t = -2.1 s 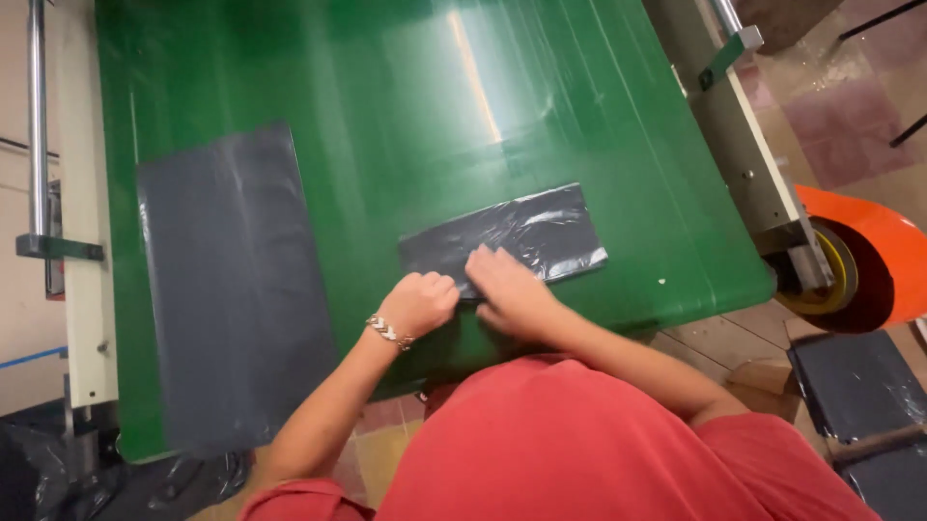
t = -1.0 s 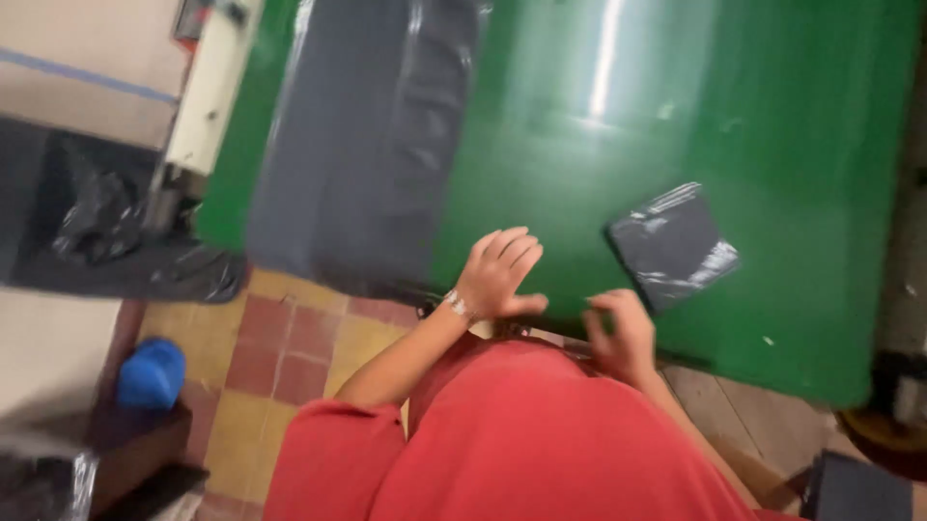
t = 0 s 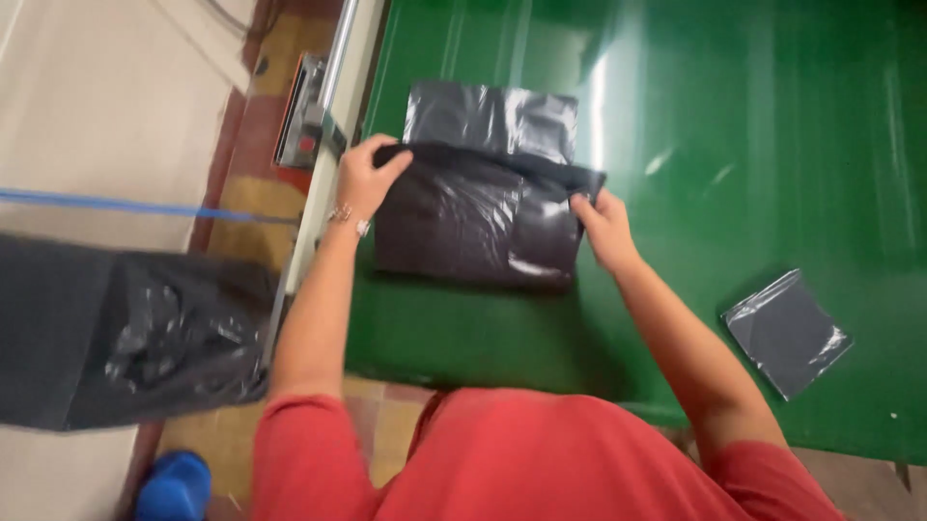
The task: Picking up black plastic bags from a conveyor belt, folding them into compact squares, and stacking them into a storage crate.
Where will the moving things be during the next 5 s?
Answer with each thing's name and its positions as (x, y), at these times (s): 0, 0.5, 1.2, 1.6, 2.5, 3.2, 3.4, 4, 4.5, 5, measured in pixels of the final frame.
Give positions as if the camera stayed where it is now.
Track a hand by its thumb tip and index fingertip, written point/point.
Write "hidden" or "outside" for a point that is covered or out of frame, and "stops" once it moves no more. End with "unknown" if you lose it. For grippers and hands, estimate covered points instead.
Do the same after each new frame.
black plastic bag: (485, 200) (484, 184) (470, 191) (473, 204) (494, 243) (616, 272) (730, 302) (751, 318) (812, 366) outside
left hand: (409, 155)/(397, 142) (440, 96)/(429, 94) (363, 119)/(409, 145) (410, 200)/(382, 165) (454, 194)/(465, 228) (627, 275)/(609, 261) (737, 283)/(716, 268) (769, 298)/(751, 282) (863, 371)/(882, 357) outside
right hand: (574, 194)/(577, 206) (551, 120)/(571, 91) (537, 200)/(538, 194) (540, 240)/(536, 235) (522, 272)/(512, 279) (641, 297)/(661, 281) (785, 344)/(849, 332) (803, 354)/(858, 341) (857, 392)/outside outside

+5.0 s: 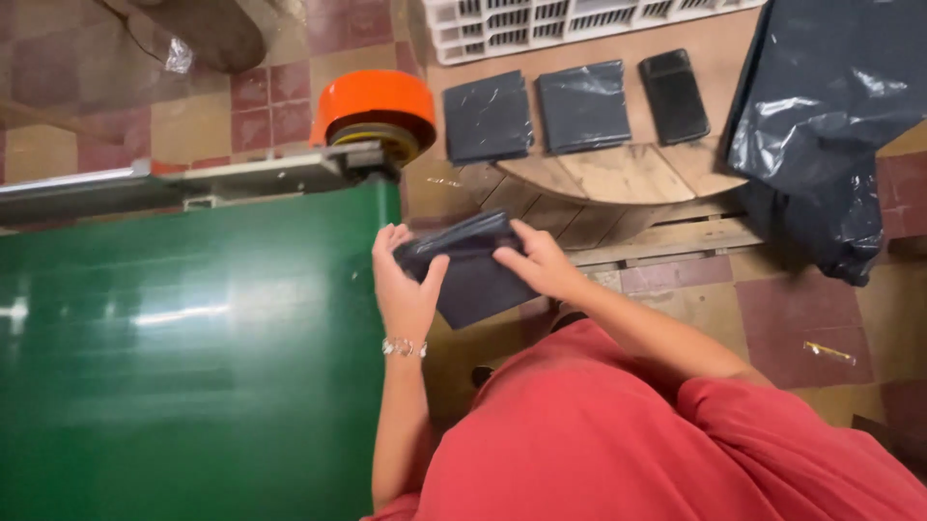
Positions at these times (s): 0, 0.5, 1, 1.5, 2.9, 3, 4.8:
black plastic bag: (466, 263) (613, 105) (603, 61) (596, 41) hidden hidden hidden
left hand: (443, 258)/(393, 229) (558, 165)/(551, 166) (559, 132)/(536, 120) (589, 128)/(564, 101) outside outside unknown
right hand: (495, 251)/(498, 243) (630, 121)/(640, 95) (604, 99)/(628, 70) (556, 115)/(546, 83) (347, 435)/(325, 429) (341, 454)/(316, 446) (336, 462)/(312, 448)

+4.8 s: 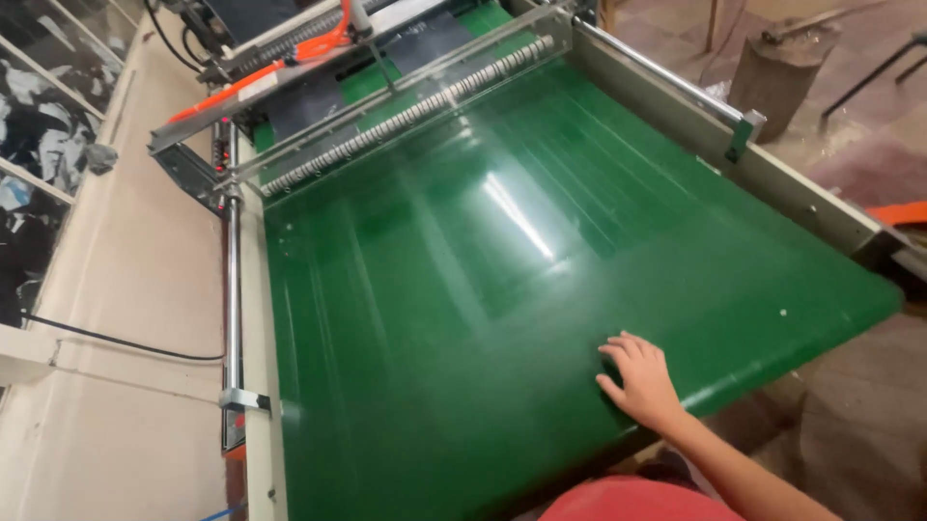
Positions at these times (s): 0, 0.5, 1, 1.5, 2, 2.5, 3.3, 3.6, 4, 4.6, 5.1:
black plastic bag: hidden (487, 97) (487, 97) (487, 97) (620, 268) (636, 285) (579, 291) (582, 282) (579, 275) (587, 291) (597, 292)
right hand: (599, 379)/(603, 351) (648, 365)/(652, 340) (710, 346)/(720, 322) (735, 307)/(768, 285) (755, 355)/(796, 345) (803, 363)/(788, 334) (604, 223)/(605, 219) (605, 220)/(615, 201) (591, 221)/(592, 208) (664, 287)/(657, 279) (593, 293)/(582, 265)

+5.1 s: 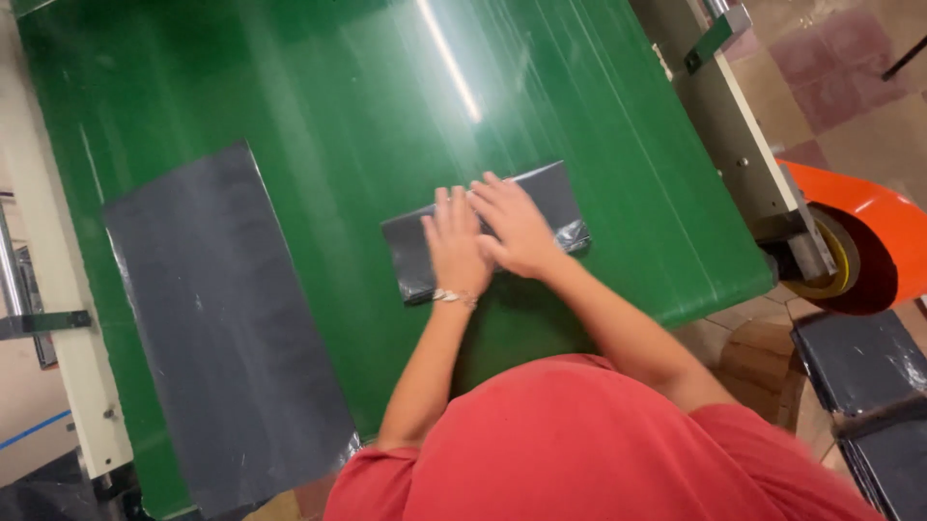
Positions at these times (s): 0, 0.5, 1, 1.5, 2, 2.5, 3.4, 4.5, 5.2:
black plastic bag: (485, 232) (476, 234) (518, 258) (533, 231) (521, 243) stops
black plastic bag: (227, 330) (227, 330) (227, 330) (227, 330) (227, 330) (206, 342) (237, 241) (200, 282) (202, 288)
left hand: (481, 232)/(468, 199) (453, 297)/(432, 268) (488, 241)/(499, 270) (501, 217)/(480, 223) (468, 315)/(430, 280) (259, 492)/(229, 456) (132, 203)/(127, 203) (144, 289)/(118, 281) (180, 347)/(149, 317)
right hand: (478, 238)/(473, 196) (516, 223)/(529, 170) (530, 306)/(513, 298) (569, 246)/(560, 242) (495, 345)/(486, 332) (343, 461)/(302, 447) (242, 164)/(240, 142) (237, 305)/(229, 284) (243, 274)/(245, 225)

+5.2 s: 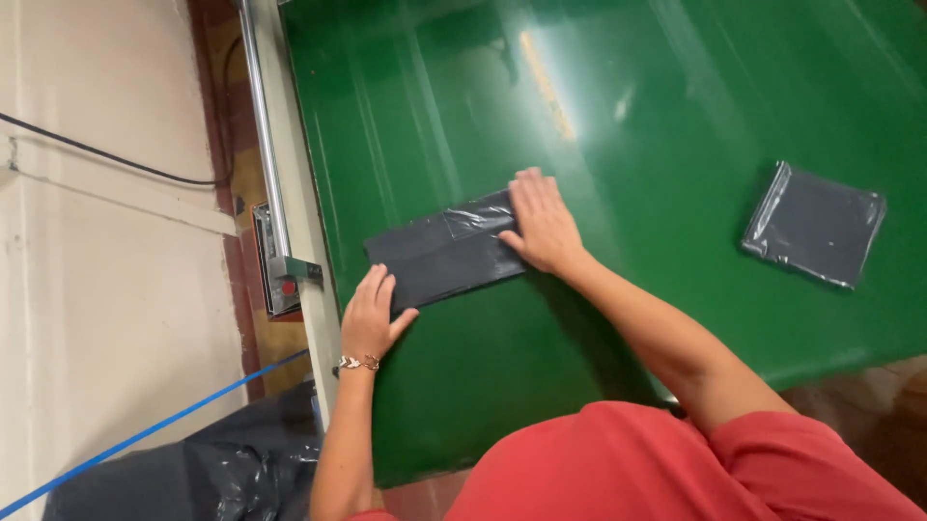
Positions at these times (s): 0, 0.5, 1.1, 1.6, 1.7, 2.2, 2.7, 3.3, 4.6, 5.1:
black plastic bag: (446, 250) (461, 259) (456, 268) (474, 287) (473, 282) (543, 263) (795, 209) (804, 214) outside outside
left hand: (421, 307)/(394, 273) (433, 331)/(428, 333) (434, 351)/(426, 352) (441, 294)/(433, 299) (443, 285)/(427, 289) (530, 268)/(515, 265) (777, 184)/(754, 191) (791, 190)/(765, 178) outside outside
right hand: (494, 238)/(508, 188) (451, 334)/(434, 307) (448, 343)/(425, 315) (496, 289)/(490, 283) (494, 282)/(492, 277) (582, 298)/(578, 269) (855, 223)/(895, 184) (854, 233)/(912, 192) outside outside

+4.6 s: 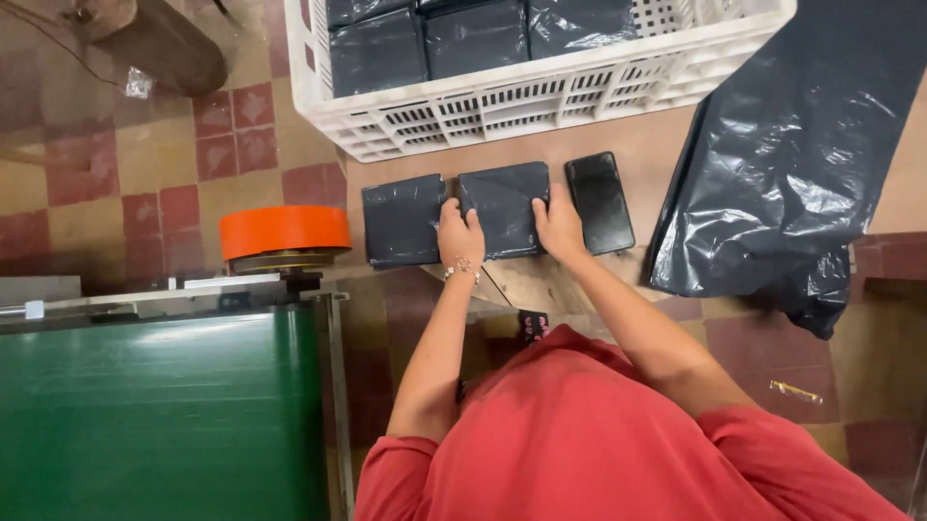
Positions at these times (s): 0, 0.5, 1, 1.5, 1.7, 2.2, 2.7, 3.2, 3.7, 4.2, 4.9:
black plastic bag: (504, 210) (502, 213) (490, 227) (474, 270) stops
left hand: (473, 213)/(458, 204) (496, 213)/(462, 189) (456, 326)/(442, 310) outside/(354, 514) outside outside outside outside outside outside outside
right hand: (537, 199)/(545, 193) (530, 205)/(542, 195) (514, 261)/(521, 216) (329, 458)/(299, 430) outside outside outside (228, 478)/(211, 464) (248, 443)/(228, 416) (297, 435)/(297, 396) (151, 448)/(182, 458)

